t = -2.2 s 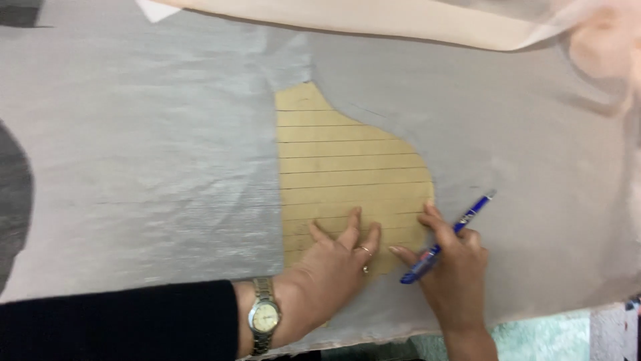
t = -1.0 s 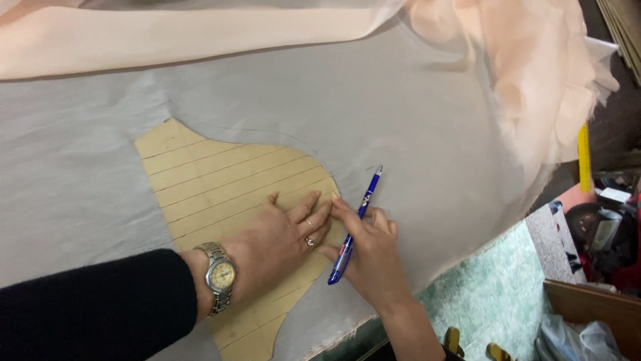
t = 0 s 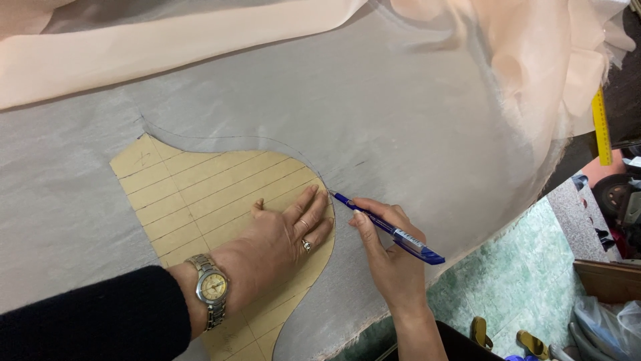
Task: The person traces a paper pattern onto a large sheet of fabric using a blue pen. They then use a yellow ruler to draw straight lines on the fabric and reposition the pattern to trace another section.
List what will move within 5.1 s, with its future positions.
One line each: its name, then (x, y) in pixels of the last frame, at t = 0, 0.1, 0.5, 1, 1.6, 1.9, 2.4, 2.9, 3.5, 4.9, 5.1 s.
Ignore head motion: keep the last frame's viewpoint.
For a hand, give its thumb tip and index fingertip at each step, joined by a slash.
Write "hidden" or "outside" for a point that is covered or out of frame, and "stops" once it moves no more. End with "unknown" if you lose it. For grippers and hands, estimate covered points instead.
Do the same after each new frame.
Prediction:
blue pen: (388, 228) (387, 228) (386, 226) (389, 234) (396, 246) (392, 245) (395, 264) (392, 271) (390, 285) (387, 308) (393, 316)
left hand: (279, 248)/(332, 221) (282, 248)/(332, 221) (276, 246)/(332, 219) (272, 243)/(332, 222) (270, 241)/(331, 221) (269, 241)/(330, 223) (268, 240)/(330, 223) (240, 275)/(329, 244) (238, 274)/(330, 244) (239, 283)/(329, 251) (238, 285)/(329, 250)
right hand: (357, 215)/(352, 201) (357, 214)/(352, 201) (356, 213)/(351, 202) (360, 221)/(354, 209) (366, 231)/(359, 219) (364, 231)/(356, 219) (366, 248)/(359, 236) (363, 255)/(358, 241) (360, 267)/(355, 253) (357, 287)/(353, 274) (362, 292)/(356, 278)

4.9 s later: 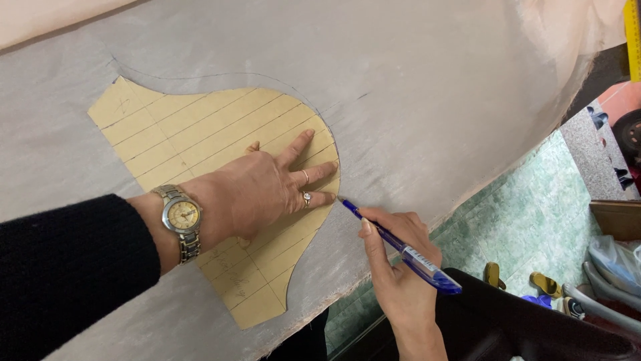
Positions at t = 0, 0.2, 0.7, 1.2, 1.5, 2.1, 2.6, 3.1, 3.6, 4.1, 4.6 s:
blue pen: (399, 245) (405, 252) (397, 252) (402, 262) (358, 228) (340, 229) (339, 232) (378, 240) (395, 261) (382, 263) (384, 265)
tan paper sleeve pattern: (224, 183) (225, 182) (227, 180) (226, 179) (227, 181) (231, 177) (236, 184) (237, 192) (233, 188) (229, 184) (229, 183)
left hand: (243, 236)/(334, 197) (243, 238)/(335, 197) (243, 223)/(329, 210) (247, 215)/(330, 210) (244, 238)/(331, 207) (255, 223)/(319, 211) (268, 273)/(316, 206) (268, 288)/(329, 211) (267, 284)/(330, 210) (267, 287)/(332, 206) (271, 282)/(334, 205)
right hand: (365, 226)/(360, 215) (371, 231)/(364, 218) (365, 230)/(361, 216) (369, 236)/(363, 222) (309, 244)/(338, 208) (285, 262)/(334, 207) (291, 263)/(334, 204) (360, 231)/(356, 208) (376, 247)/(364, 223) (361, 250)/(354, 230) (361, 249)/(354, 231)

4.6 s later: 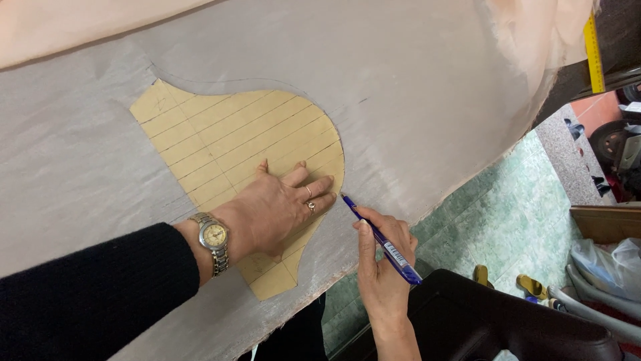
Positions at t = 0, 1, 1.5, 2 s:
blue pen: (381, 239) (375, 263) (372, 263) (367, 203)
tan paper sleeve pattern: (244, 173) (245, 172) (246, 172) (254, 185)
left hand: (281, 261)/(336, 194) (279, 258)/(327, 206) (277, 258)/(327, 210) (275, 262)/(330, 212)
right hand: (361, 225)/(355, 213) (357, 249)/(349, 235) (354, 249)/(346, 236) (354, 197)/(343, 179)

